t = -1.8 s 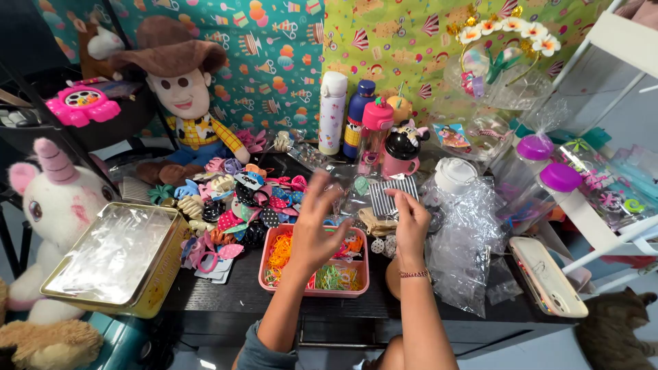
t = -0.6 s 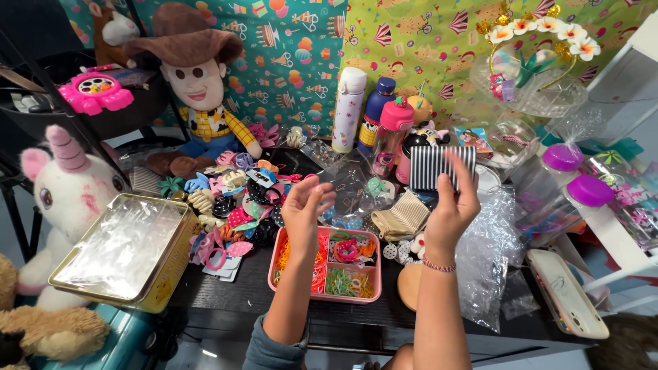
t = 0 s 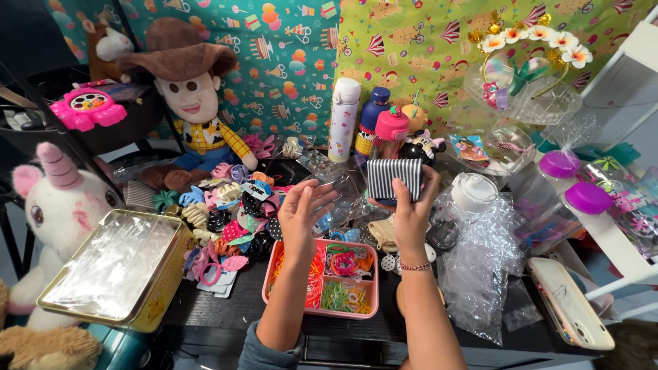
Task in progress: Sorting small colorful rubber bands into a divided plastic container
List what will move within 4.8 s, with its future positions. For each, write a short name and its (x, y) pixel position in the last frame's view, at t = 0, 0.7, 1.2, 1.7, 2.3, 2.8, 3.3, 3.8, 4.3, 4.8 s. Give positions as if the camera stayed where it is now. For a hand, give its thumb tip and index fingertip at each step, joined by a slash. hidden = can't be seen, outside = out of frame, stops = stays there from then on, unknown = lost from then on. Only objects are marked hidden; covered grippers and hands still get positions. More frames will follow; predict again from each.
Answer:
stack of black hair combs: (395, 179) (376, 191) (369, 190) (343, 209) (350, 207) (348, 221) (345, 225) (350, 235) (354, 237) (348, 207)
clear plastic bag: (344, 195) (348, 206) (354, 203) (345, 207) (350, 205) (348, 218) (346, 222) (350, 230) (354, 232) (348, 204)
left hand: (308, 188)/(315, 181) (317, 191)/(326, 182) (322, 193)/(332, 183) (313, 194)/(322, 187) (330, 203)/(328, 191) (340, 212)/(333, 195) (340, 213)/(334, 195) (342, 207)/(338, 204) (331, 208)/(329, 199) (329, 179)/(329, 180)
right hand: (397, 176)/(417, 167) (378, 194)/(384, 180) (376, 191)/(386, 178) (373, 192)/(363, 193) (367, 203)/(366, 196) (366, 203)/(362, 184) (369, 202)/(372, 204) (361, 204)/(359, 197) (367, 201)/(364, 191) (367, 180)/(360, 182)

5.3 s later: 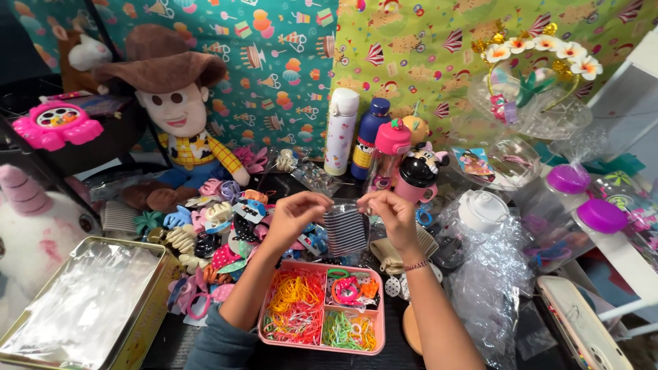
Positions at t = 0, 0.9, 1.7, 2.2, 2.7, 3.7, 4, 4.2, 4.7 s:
stack of black hair combs: (345, 229) (342, 227) (337, 228) (340, 239) (330, 222) (312, 182) stops
clear plastic bag: (345, 226) (341, 227) (337, 227) (339, 236) (330, 220) (315, 183) stops
stack of beige hair combs: (389, 254) (389, 254) (389, 254) (389, 254) (389, 254) (421, 254) (412, 254) (416, 245) (437, 224)
clear plastic bag: hidden hidden hidden hidden hidden (366, 222) (374, 228) (378, 241) (376, 236)
left hand: (326, 210)/(328, 202) (328, 207)/(332, 208) (323, 200)/(331, 200) (333, 211)/(339, 211) (317, 192)/(320, 195) (366, 210)/(357, 192) (371, 234)/(361, 228) (375, 234)/(371, 226) (393, 189)/(391, 202)
right hand: (371, 201)/(372, 214) (356, 204)/(354, 196) (363, 202)/(358, 202) (348, 211)/(344, 212) (374, 200)/(363, 187) (413, 235)/(408, 218) (410, 242)/(408, 211) (408, 231)/(405, 218) (384, 222)/(397, 205)

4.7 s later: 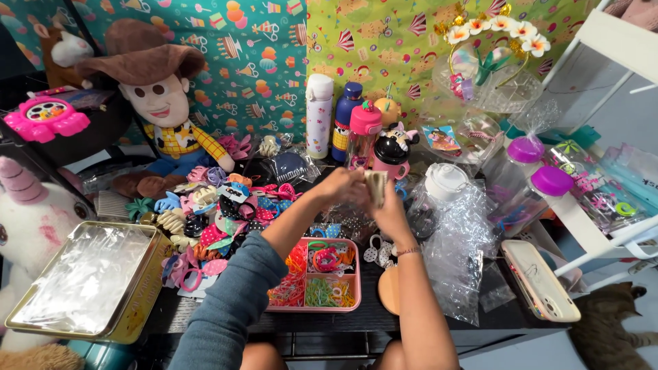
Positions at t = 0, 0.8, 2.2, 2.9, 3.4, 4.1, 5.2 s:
stack of beige hair combs: (376, 187) (386, 180) (341, 142) (337, 157) (338, 157) (327, 159) (312, 172)
clear plastic bag: (352, 214) (331, 192) (318, 181) (316, 182) (316, 176) (318, 170) (313, 176)
left hand: (364, 169)/(365, 182) (323, 182)/(321, 180) (314, 172)/(309, 168) (313, 171)/(315, 151) (315, 173)/(315, 146) (308, 167)/(306, 136) (306, 148)/(305, 148)
right hand: (355, 199)/(368, 183) (384, 185)/(389, 177) (348, 158)/(355, 135) (340, 168)/(348, 145) (339, 161)/(345, 142) (330, 170)/(329, 153) (323, 164)/(325, 160)

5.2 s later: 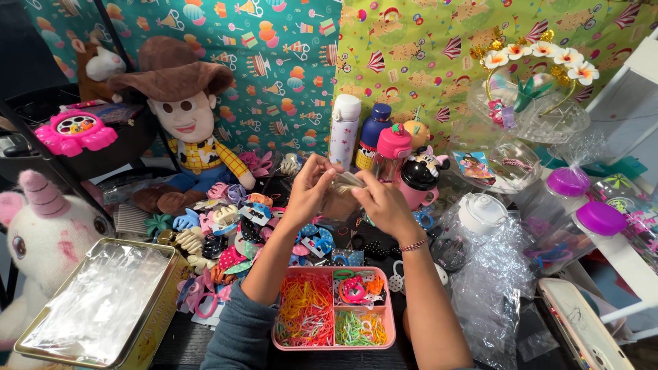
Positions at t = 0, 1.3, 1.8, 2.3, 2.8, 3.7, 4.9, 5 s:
stack of beige hair combs: (341, 197) (345, 196) (360, 178) (336, 186) (341, 197) (348, 200) (346, 228) (347, 226)
clear plastic bag: (340, 200) (344, 197) (356, 182) (338, 189) (344, 197) (349, 199) (346, 225) (347, 224)
left hand: (334, 170)/(333, 171) (337, 178)/(332, 168) (350, 177)/(329, 162) (327, 163)/(331, 158) (333, 165)/(337, 168) (331, 171)/(334, 157) (351, 189)/(348, 190) (353, 189)/(349, 192)
right hand: (352, 189)/(353, 184) (369, 169)/(393, 148) (361, 177)/(376, 169) (357, 173)/(357, 156) (370, 174)/(368, 159) (378, 173)/(375, 159) (355, 175)/(358, 198) (357, 176)/(360, 200)

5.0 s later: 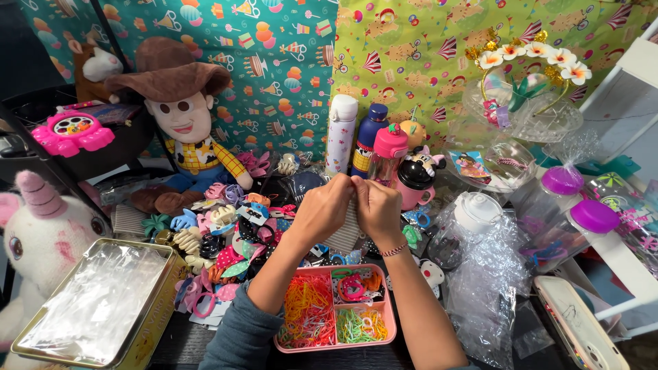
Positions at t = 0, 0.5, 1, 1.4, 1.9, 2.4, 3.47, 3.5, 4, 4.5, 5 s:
stack of beige hair combs: (345, 226) (338, 212) (318, 191) (308, 167) stops
clear plastic bag: (345, 224) (341, 209) (325, 192) (310, 169) (304, 167) stops
left hand: (350, 189)/(346, 193) (335, 177)/(335, 178) (293, 162)/(294, 165) (317, 177)/(292, 158) outside/(433, 351) outside outside outside (446, 325)/(442, 318) (419, 301)/(415, 300) (317, 176)/(314, 178)
right hand: (354, 176)/(358, 200) (365, 172)/(370, 198) (392, 160)/(386, 163) (392, 166)/(396, 159) (373, 174)/(371, 176) (368, 169)/(365, 174) (362, 231)/(360, 228) (363, 230)/(360, 228) (376, 204)/(371, 205) (373, 192)/(374, 198) (340, 212)/(336, 206)

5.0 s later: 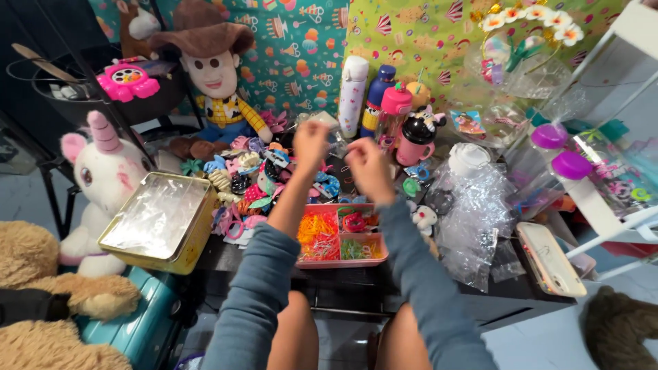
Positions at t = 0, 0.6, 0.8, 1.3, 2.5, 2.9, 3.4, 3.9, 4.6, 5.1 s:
small clear zip bag: (506, 270) (506, 270) (506, 270) (506, 270) (506, 270) (500, 281) (502, 263) (475, 262) (448, 279) (469, 263)
clear plastic bag: hidden hidden hidden hidden hidden hidden hidden (460, 248) (410, 211) (368, 176)
left hand: (331, 127)/(327, 129) (306, 145)/(304, 142) (321, 188)/(319, 184) (323, 248)/(328, 223) (356, 188)/(359, 186) (353, 195)/(356, 196) (418, 255)/(427, 254) (439, 266)/(453, 259) (398, 204)/(398, 188) (349, 192)/(345, 174)
right hand: (349, 155)/(346, 150) (275, 247)/(278, 243) (333, 230)/(335, 219) (476, 248)/(475, 243) (496, 268)/(512, 260) (505, 266)/(512, 268) (514, 255)/(518, 250) (474, 273)/(472, 252) (444, 287)/(453, 284) (476, 263)/(466, 256)

